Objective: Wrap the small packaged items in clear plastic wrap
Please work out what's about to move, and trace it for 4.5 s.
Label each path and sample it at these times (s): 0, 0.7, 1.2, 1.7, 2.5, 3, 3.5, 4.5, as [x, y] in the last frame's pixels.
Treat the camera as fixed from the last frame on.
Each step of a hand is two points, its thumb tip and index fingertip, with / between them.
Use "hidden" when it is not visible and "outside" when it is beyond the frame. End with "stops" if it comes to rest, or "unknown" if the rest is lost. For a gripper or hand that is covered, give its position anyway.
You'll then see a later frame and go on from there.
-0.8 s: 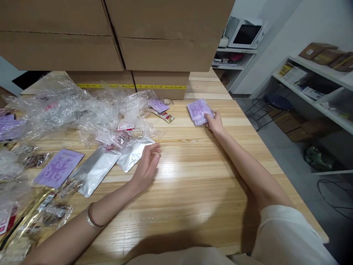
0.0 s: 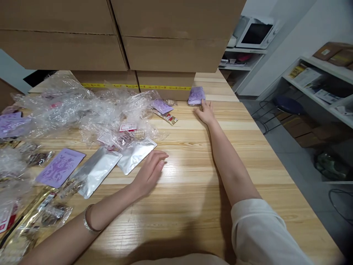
clear plastic wrap sheet: [121, 135] [121, 135] [124, 134] [127, 135] [131, 127] [188, 150] [212, 141] [199, 167]
left hand: [162, 162]/[169, 158] [164, 162]/[168, 161] [146, 145]/[140, 139] [159, 139]/[158, 132] [63, 91]/[75, 102] [187, 153]/[189, 130] [192, 153]/[201, 157] [170, 132]/[177, 126]
right hand: [195, 108]/[201, 100] [185, 116]/[189, 107] [185, 153]/[185, 138] [185, 155]/[185, 141] [188, 160]/[188, 133] [205, 150]/[199, 148] unknown

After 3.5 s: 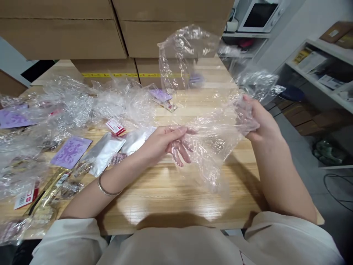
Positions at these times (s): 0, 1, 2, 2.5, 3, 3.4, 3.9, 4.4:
clear plastic wrap sheet: [207, 118] [196, 145] [192, 161] [192, 145] [195, 152] stops
silver pouch of green powder: [106, 153] [106, 153] [106, 153] [106, 153] [106, 153] [99, 150] [112, 142] [127, 141]
left hand: [189, 128]/[197, 134] [169, 113]/[176, 109] [163, 136]/[157, 149] [178, 158]/[176, 158] [164, 166]/[160, 184] [140, 149]/[132, 140] [116, 150]/[109, 145] [144, 147]/[147, 136]

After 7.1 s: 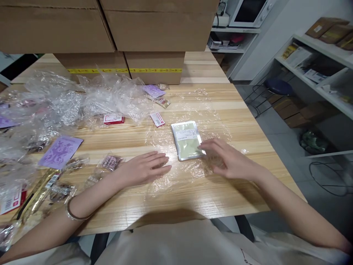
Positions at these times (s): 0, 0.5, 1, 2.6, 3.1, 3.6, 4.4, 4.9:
clear plastic wrap sheet: [189, 146] [189, 134] [185, 132] [186, 139] [185, 143] [188, 142] [191, 144] [183, 145]
silver pouch of green powder: [186, 141] [186, 141] [186, 141] [184, 138] [181, 143] [187, 142] [183, 145] [182, 149]
silver pouch of green powder: [188, 140] [188, 140] [188, 140] [184, 138] [181, 143] [187, 142] [183, 145] [182, 149]
left hand: [160, 175]/[171, 168] [157, 145]/[162, 156] [157, 153]/[163, 143] [173, 135]/[170, 142] [170, 136]/[167, 140] [140, 136]/[140, 136] [163, 154]/[173, 153] [155, 146]/[157, 149]
right hand: [207, 164]/[197, 148] [216, 151]/[211, 150] [206, 148]/[202, 136] [190, 135]/[194, 140] [183, 133]/[184, 134] [215, 136]/[218, 131] [185, 162]/[180, 146] [193, 155]/[179, 143]

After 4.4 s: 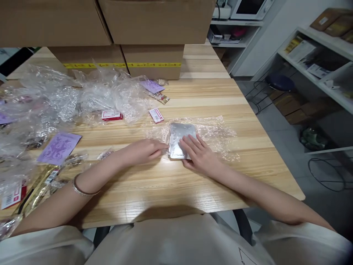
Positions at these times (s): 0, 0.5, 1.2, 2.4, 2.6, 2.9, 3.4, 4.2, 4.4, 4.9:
clear plastic wrap sheet: [190, 140] [182, 141] [182, 141] [184, 140] [184, 140] [181, 133] [182, 137] [190, 132] [188, 136] [176, 141]
silver pouch of green powder: [182, 141] [181, 145] [181, 141] [176, 136] [174, 136] [170, 134] [182, 137] [190, 132] [188, 136] [176, 140]
silver pouch of green powder: [182, 141] [181, 145] [181, 141] [176, 136] [174, 136] [170, 134] [182, 137] [190, 132] [188, 136] [176, 141]
left hand: [163, 150]/[172, 149] [154, 141]/[156, 144] [177, 151]/[179, 136] [164, 139]/[159, 125] [171, 131]/[173, 126] [170, 129]/[172, 128] [181, 134]/[185, 131] [170, 128]/[181, 131] [170, 129]/[188, 135] [170, 130]/[177, 131]
right hand: [185, 158]/[179, 142] [192, 150]/[178, 139] [181, 127]/[179, 125] [183, 150]/[175, 132] [182, 151]/[176, 137] [177, 155]/[169, 141] [193, 133]/[191, 110] [190, 138]/[178, 128] [191, 142]/[174, 132] [179, 141]/[186, 121]

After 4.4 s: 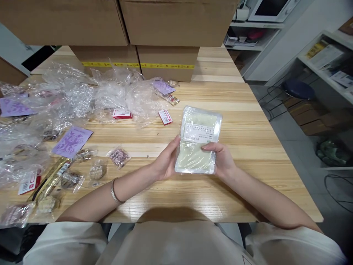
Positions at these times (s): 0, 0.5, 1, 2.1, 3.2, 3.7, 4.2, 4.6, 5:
clear plastic wrap sheet: [198, 141] [185, 144] [194, 122] [202, 74] [201, 65] stops
silver pouch of green powder: [198, 141] [185, 144] [194, 122] [202, 74] [201, 65] stops
silver pouch of green powder: [198, 141] [185, 144] [194, 122] [202, 74] [201, 65] stops
clear plastic wrap sheet: [140, 100] [140, 100] [140, 100] [140, 100] [162, 95] [188, 136] [190, 142] [185, 152] [185, 145]
left hand: [181, 133]/[198, 140] [181, 134]/[186, 135] [163, 127]/[170, 127] [149, 148]/[151, 148] [129, 85]/[134, 98] unknown
right hand: [201, 147]/[183, 136] [188, 146]/[197, 125] [198, 131]/[200, 125] [196, 84]/[201, 83] [188, 110]/[190, 86] [229, 97]/[226, 108] [268, 75]/[229, 90] [196, 125]/[178, 132] [215, 118]/[199, 116]

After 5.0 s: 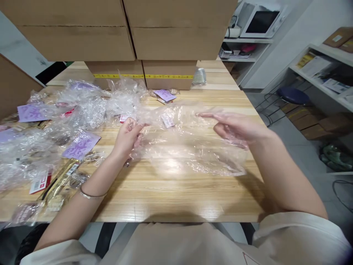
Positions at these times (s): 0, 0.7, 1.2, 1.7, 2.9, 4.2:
clear plastic wrap sheet: [188, 141] [191, 162] [185, 149] [185, 149] [185, 149] [193, 148]
purple square sachet: [165, 95] [165, 95] [165, 95] [164, 92] [203, 115] [186, 146]
gold stick packet: [167, 104] [167, 104] [169, 103] [167, 96] [192, 145] [192, 145]
small red and white packet: [168, 121] [168, 121] [168, 121] [165, 124] [182, 151] hidden
left hand: [147, 124]/[139, 127] [159, 138]/[162, 133] [160, 129]/[167, 123] [169, 129]/[168, 121] [186, 159]/[186, 141] [170, 177]/[177, 171]
right hand: [213, 118]/[199, 118] [195, 143]/[187, 125] [175, 102]/[173, 99] [171, 97]/[169, 96] [207, 126]/[205, 132] [217, 176]/[207, 175]

